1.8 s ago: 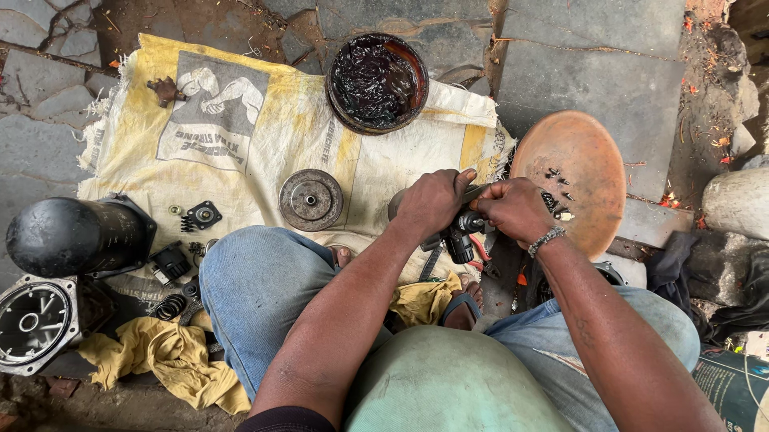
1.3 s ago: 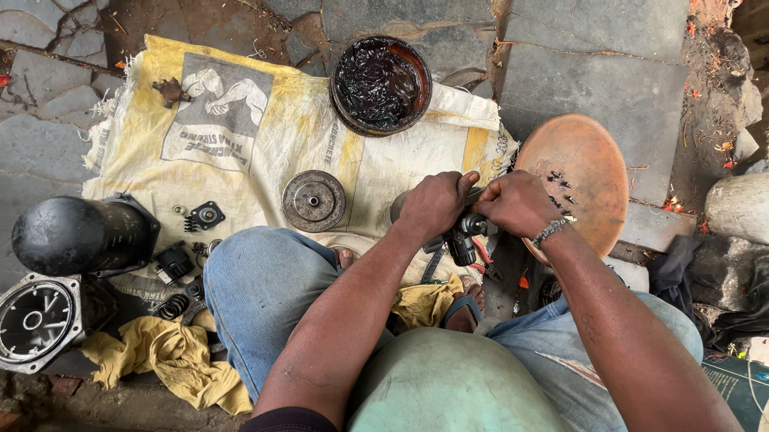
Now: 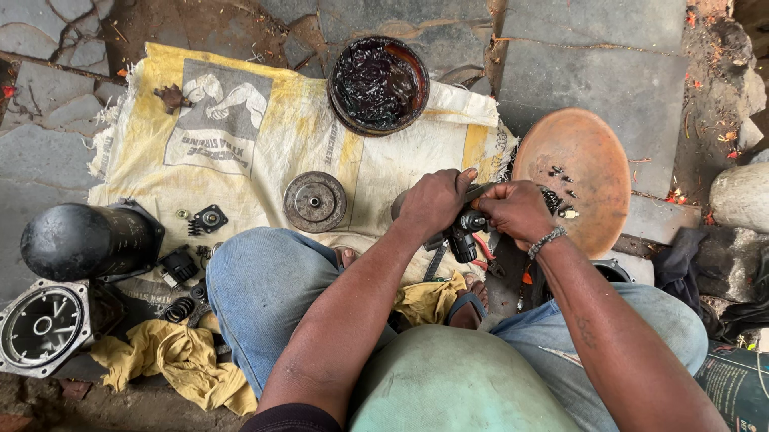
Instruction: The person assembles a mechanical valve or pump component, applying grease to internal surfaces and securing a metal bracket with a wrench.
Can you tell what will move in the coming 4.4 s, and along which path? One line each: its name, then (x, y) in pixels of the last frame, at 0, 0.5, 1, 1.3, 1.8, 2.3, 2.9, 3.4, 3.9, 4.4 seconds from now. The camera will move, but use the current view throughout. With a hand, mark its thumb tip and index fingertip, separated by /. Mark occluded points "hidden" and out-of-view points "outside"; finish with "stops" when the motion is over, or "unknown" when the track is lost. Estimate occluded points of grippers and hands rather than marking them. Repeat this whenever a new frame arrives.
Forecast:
right hand: (479, 207)/(480, 211) (492, 208)/(489, 206) (482, 235)/(479, 220) (485, 217)/(481, 207) (478, 215)/(480, 206) (469, 215)/(473, 216) (465, 214)/(468, 221) (469, 212)/(475, 222) (469, 214)/(473, 217) (462, 210)/(468, 215)

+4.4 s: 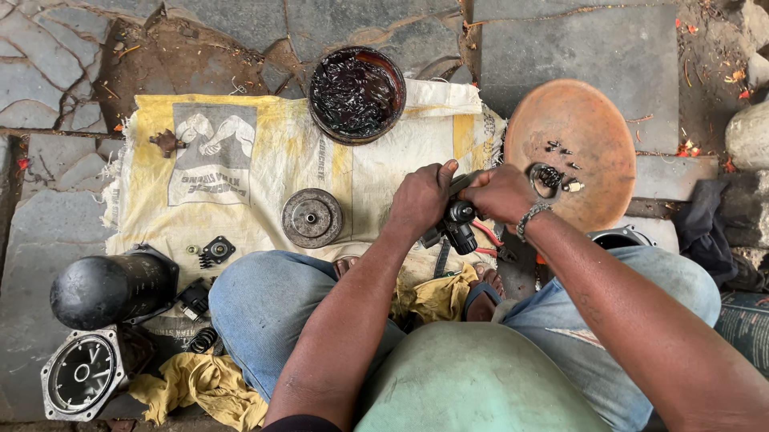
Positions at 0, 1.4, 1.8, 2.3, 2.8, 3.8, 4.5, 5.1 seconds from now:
black metal valve body: (457, 214) (455, 212) (462, 207) (463, 206) (464, 215) (441, 209) (440, 208) (442, 202)
silver ring wrench: hidden hidden hidden hidden hidden (557, 328) (571, 325) (612, 334)
left hand: (454, 161)/(442, 186) (446, 169)/(436, 180) (445, 215)/(447, 197) (446, 209)/(451, 199) (433, 213)/(442, 200) (416, 203)/(408, 194) (415, 206)/(408, 199) (414, 199)/(412, 186)
right hand: (465, 194)/(472, 199) (481, 194)/(474, 167) (487, 191)/(479, 162) (489, 189)/(479, 161) (563, 191)/(576, 165) (557, 348)/(554, 347) (556, 335)/(559, 339) (605, 345)/(601, 347)

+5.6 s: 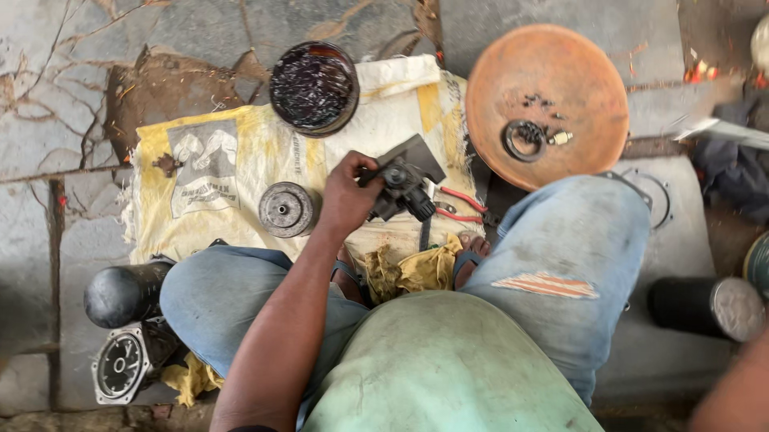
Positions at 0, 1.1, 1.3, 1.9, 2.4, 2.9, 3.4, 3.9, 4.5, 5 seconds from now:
silver ring wrench: hidden (457, 158) (448, 154) (452, 138) (459, 166) (454, 187) (453, 194) (455, 147) (459, 153) (456, 190)
left hand: (380, 182)/(372, 172) (378, 175)/(377, 167) (380, 176)/(379, 166) (386, 176)/(383, 167) (388, 174)/(388, 166) stops

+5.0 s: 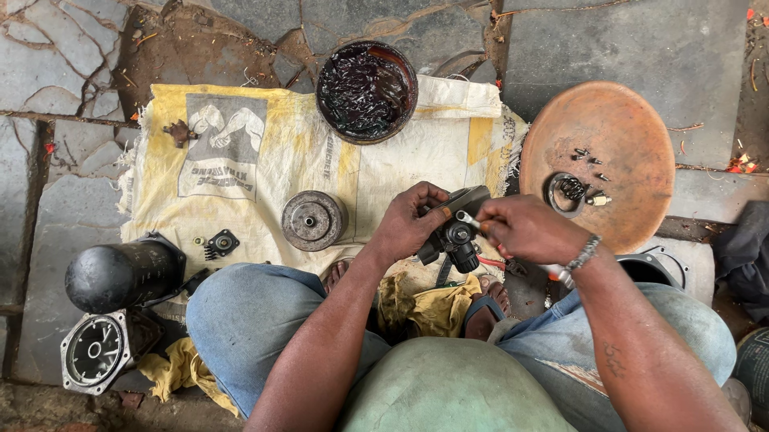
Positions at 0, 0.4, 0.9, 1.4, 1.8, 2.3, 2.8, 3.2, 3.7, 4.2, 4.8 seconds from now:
silver ring wrench: (514, 247) (528, 225) (526, 210) (526, 213) (509, 258) (515, 246) (527, 216) (526, 218) (520, 240) (510, 256) (512, 251)
right hand: (484, 229)/(482, 228) (488, 217)/(485, 214) (489, 213)/(485, 209) (490, 216)/(486, 212) (479, 229)/(479, 228) (483, 223)/(480, 221) (485, 215)/(485, 213) (485, 217)/(484, 215) (485, 224)/(485, 226) stops

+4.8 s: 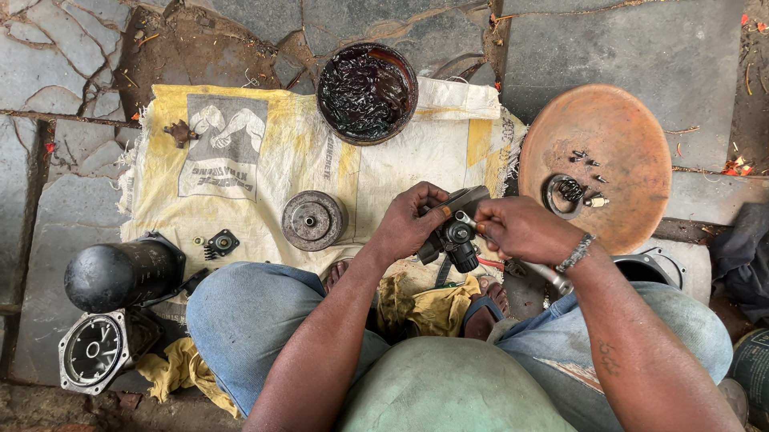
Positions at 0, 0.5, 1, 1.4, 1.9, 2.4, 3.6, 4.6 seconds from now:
silver ring wrench: (512, 251) (510, 253) (509, 251) (523, 215) (521, 217) (519, 225) (518, 226) (505, 250)
right hand: (480, 226)/(483, 228) (480, 227)/(482, 230) (480, 226)/(480, 231) (484, 214)/(483, 213) (483, 214)/(483, 211) (480, 216)/(479, 212) (483, 215)/(482, 213) (478, 221)/(477, 225)

